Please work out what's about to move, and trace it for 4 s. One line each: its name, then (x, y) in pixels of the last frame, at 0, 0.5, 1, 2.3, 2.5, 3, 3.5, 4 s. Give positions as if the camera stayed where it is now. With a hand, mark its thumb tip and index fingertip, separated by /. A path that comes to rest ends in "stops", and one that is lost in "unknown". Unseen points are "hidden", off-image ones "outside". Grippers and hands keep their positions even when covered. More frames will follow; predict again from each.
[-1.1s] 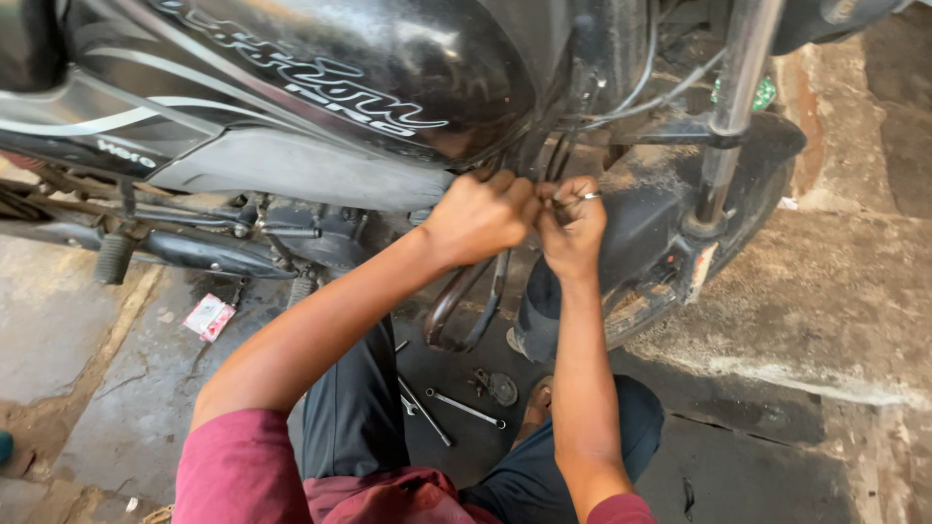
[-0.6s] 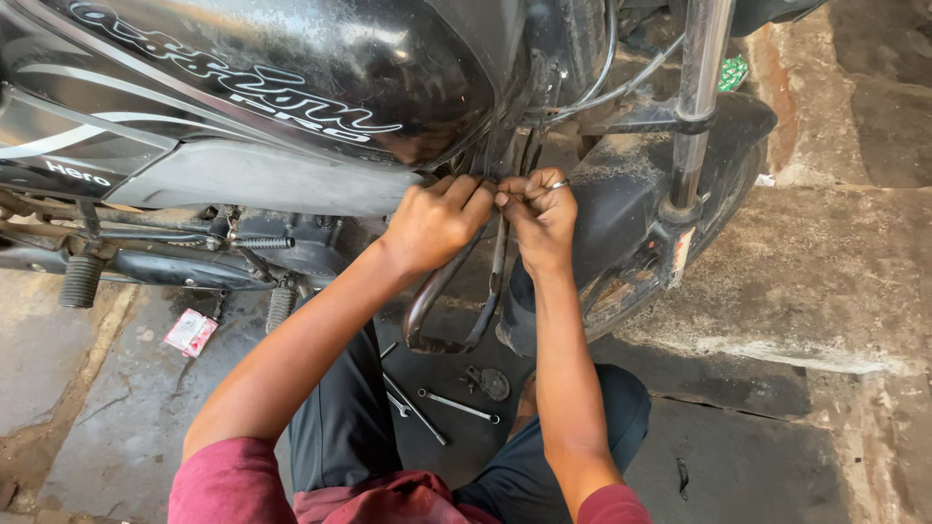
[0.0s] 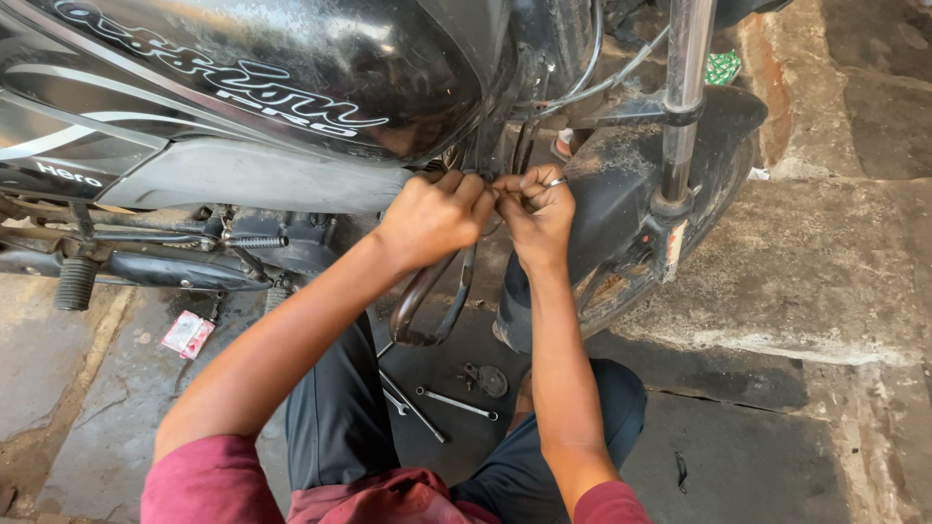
small metal bolt: (492, 186) (485, 186) (490, 182) hidden hidden hidden (492, 186) (483, 207)
left hand: (472, 207)/(471, 203) (470, 202)/(458, 196) (482, 199)/(476, 163) (467, 202)/(467, 195) (469, 209)/(468, 200) (470, 219)/(470, 207) (466, 203)/(460, 193) (461, 223)/(464, 206)
right hand: (501, 193)/(525, 185) (489, 193)/(503, 179) (497, 185)/(502, 180) (502, 186)/(494, 187) (502, 187)/(494, 187) (500, 188)/(494, 189) (503, 186)/(497, 186) (503, 184)/(502, 188)

